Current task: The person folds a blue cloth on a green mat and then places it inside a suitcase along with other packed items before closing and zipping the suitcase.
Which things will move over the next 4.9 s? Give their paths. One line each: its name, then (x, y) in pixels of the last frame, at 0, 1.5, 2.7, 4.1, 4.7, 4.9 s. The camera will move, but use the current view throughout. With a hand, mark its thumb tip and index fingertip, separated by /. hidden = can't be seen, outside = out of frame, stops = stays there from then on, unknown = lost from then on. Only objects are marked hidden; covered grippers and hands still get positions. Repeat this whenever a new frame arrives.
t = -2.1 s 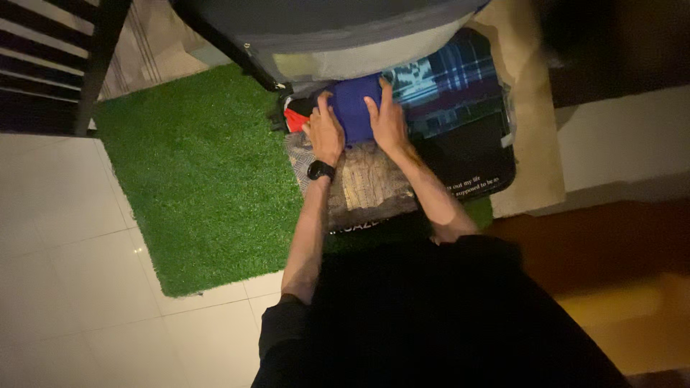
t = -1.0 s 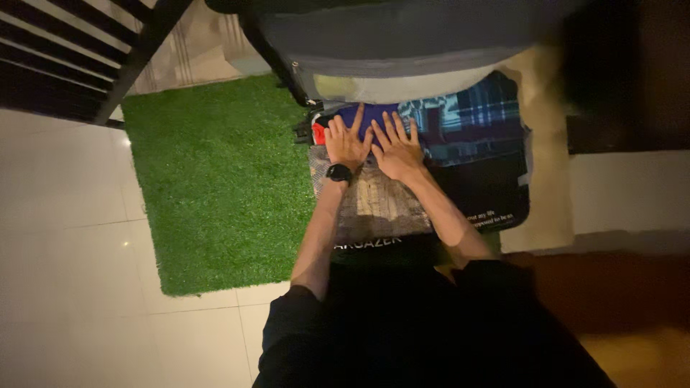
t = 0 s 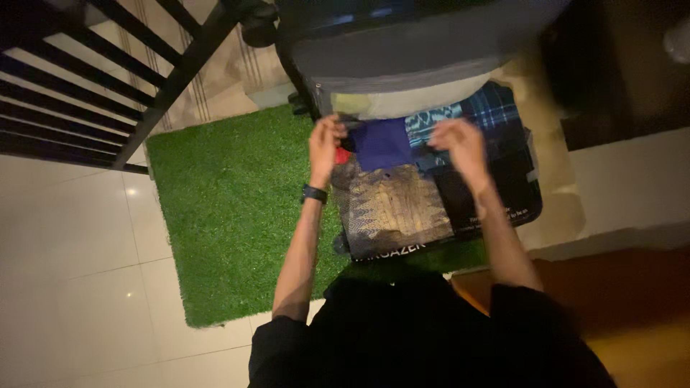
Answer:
black hard-shell suitcase: (423, 135) (398, 89) (436, 176) (466, 196) (458, 202) (457, 201)
left hand: (329, 124)/(337, 119) (259, 64)/(246, 63) (351, 275)/(344, 279) (388, 246)/(360, 238) (385, 256)/(359, 246) (357, 251)/(350, 246)
right hand: (441, 133)/(435, 131) outside (572, 179)/(557, 180) (584, 208)/(567, 209) (568, 209)/(567, 205) (567, 210)/(555, 208)

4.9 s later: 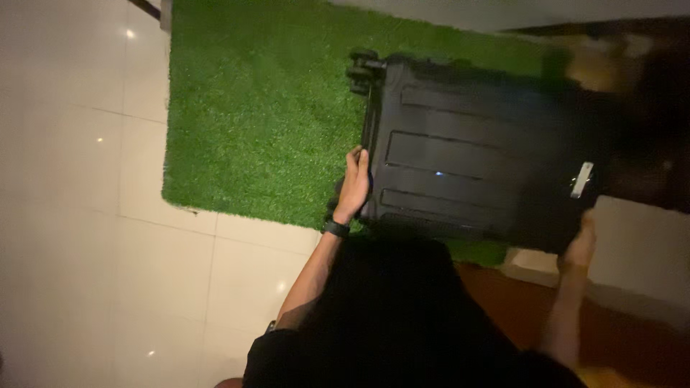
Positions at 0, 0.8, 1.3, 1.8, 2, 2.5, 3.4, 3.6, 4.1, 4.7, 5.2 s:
black hard-shell suitcase: (485, 157) (461, 153) (466, 165) (462, 154) (466, 155) (463, 156) (475, 156) (477, 154) (474, 156) (483, 164) (485, 165)
left hand: (367, 156)/(360, 148) (365, 54)/(381, 54) (379, 50)/(383, 43) (339, 79)/(338, 67) (336, 91)/(335, 92) (335, 123)/(333, 125) (336, 136)/(335, 129) (336, 139)/(335, 131) (342, 145)/(341, 124) (345, 155)/(345, 139) (317, 129)/(318, 126)
right hand: (589, 213)/(574, 208) (567, 206)/(559, 214) (567, 214)/(567, 221) (555, 222)/(548, 227) (552, 220)/(546, 225) (569, 217)/(583, 216) (323, 135)/(328, 129) (329, 128)/(334, 122) (337, 110)/(339, 108) (337, 109)/(336, 108) (332, 96)/(333, 98)

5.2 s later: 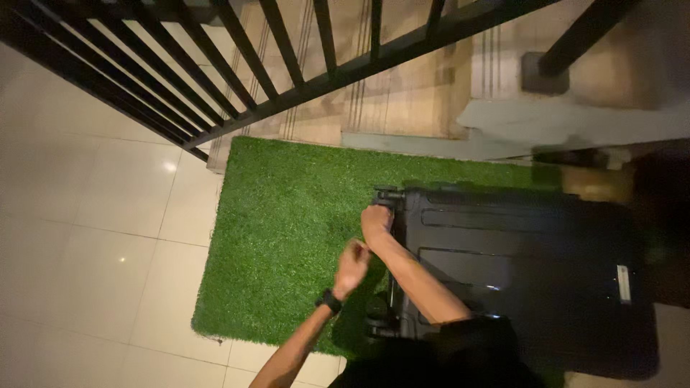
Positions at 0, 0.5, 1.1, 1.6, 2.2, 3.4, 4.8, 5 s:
black hard-shell suitcase: (522, 276) (511, 264) (499, 253) (496, 243) (500, 236) (477, 231) (492, 251) (489, 247)
left hand: (367, 249)/(367, 246) (425, 286)/(477, 242) (415, 292)/(464, 284) (424, 280)/(469, 270) (435, 279)/(480, 266) (430, 309)/(465, 298) (434, 323)/(472, 317) (434, 318)/(472, 313)
right hand: (371, 218)/(372, 220) (365, 219)/(365, 220) (351, 214)/(351, 213) (346, 239)/(345, 235) (350, 286)/(350, 281) (361, 301)/(374, 290) (378, 305)/(373, 296) (380, 307)/(379, 302)

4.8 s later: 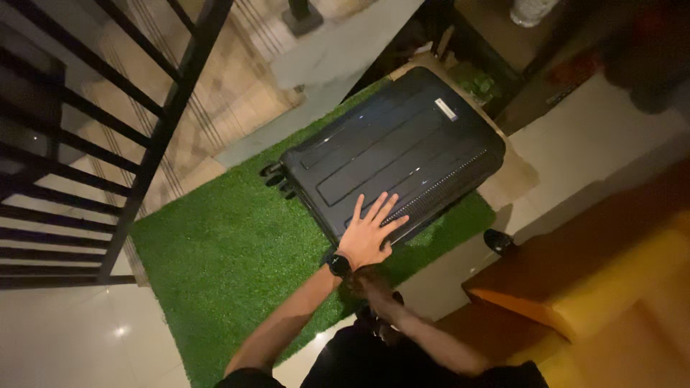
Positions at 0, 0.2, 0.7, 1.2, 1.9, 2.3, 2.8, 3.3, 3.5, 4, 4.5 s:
black hard-shell suitcase: (392, 162) (389, 161) (384, 164) (375, 162) (375, 167) (377, 167) (379, 164) (378, 163) (383, 164) (401, 174) (411, 172)
left hand: (386, 246)/(406, 217) (385, 242)/(403, 214) (377, 251)/(396, 217) (369, 247)/(388, 216) (371, 248)/(388, 220) (370, 247)/(389, 220) (370, 249)/(389, 221) (370, 249)/(389, 221) (372, 254)/(392, 223) (394, 255)/(415, 229) (420, 255)/(425, 228)
right hand: (355, 274)/(348, 271) (358, 274)/(357, 272) (360, 261)/(368, 250) (349, 260)/(362, 246) (338, 289)/(340, 268) (334, 289)/(333, 277) (336, 284)/(339, 281) (348, 284)/(344, 273) (355, 283)/(354, 278) (424, 269)/(422, 265) (414, 264)/(417, 261)

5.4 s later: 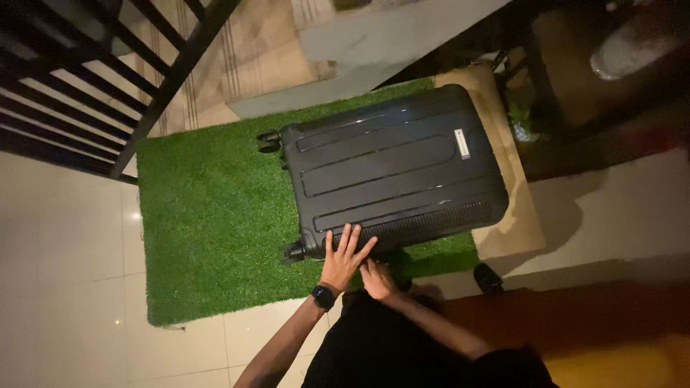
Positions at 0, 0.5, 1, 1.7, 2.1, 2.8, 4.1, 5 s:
black hard-shell suitcase: (392, 172) (393, 174) (397, 175) (402, 173) (405, 167) (410, 164) (403, 171) (403, 171)
left hand: (358, 256)/(375, 237) (356, 257)/(375, 240) (356, 259)/(380, 240) (358, 260)/(388, 239) (432, 251)/(417, 222) (545, 203)/(542, 179) (517, 187)/(509, 174) (532, 198)/(523, 188)
right hand: (360, 264)/(361, 261) (368, 268)/(372, 266) (395, 262)/(401, 261) (484, 237)/(486, 234) (493, 228)/(495, 226) (499, 224)/(501, 218) (523, 215)/(518, 209) (526, 217)/(520, 212)

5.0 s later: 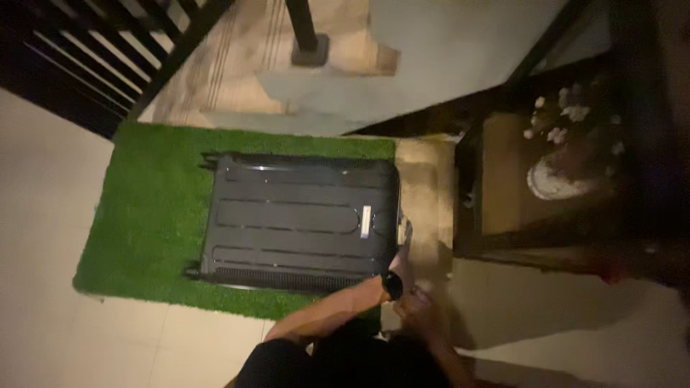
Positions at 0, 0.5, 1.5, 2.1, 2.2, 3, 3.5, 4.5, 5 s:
left hand: (410, 289)/(411, 275) (405, 247)/(405, 223) (404, 247)/(407, 222) (408, 249)/(405, 223) (409, 249)/(405, 224) (405, 249)/(407, 224) (408, 248)/(403, 228) (402, 213)/(404, 191) (399, 194)/(387, 166)
right hand: (399, 306)/(396, 299) (404, 286)/(404, 281) (403, 239)/(403, 223) (400, 228)/(397, 218) (396, 229)/(393, 222) (401, 240)/(393, 238) (404, 258)/(404, 249) (405, 258)/(404, 251) (412, 246)/(409, 243)

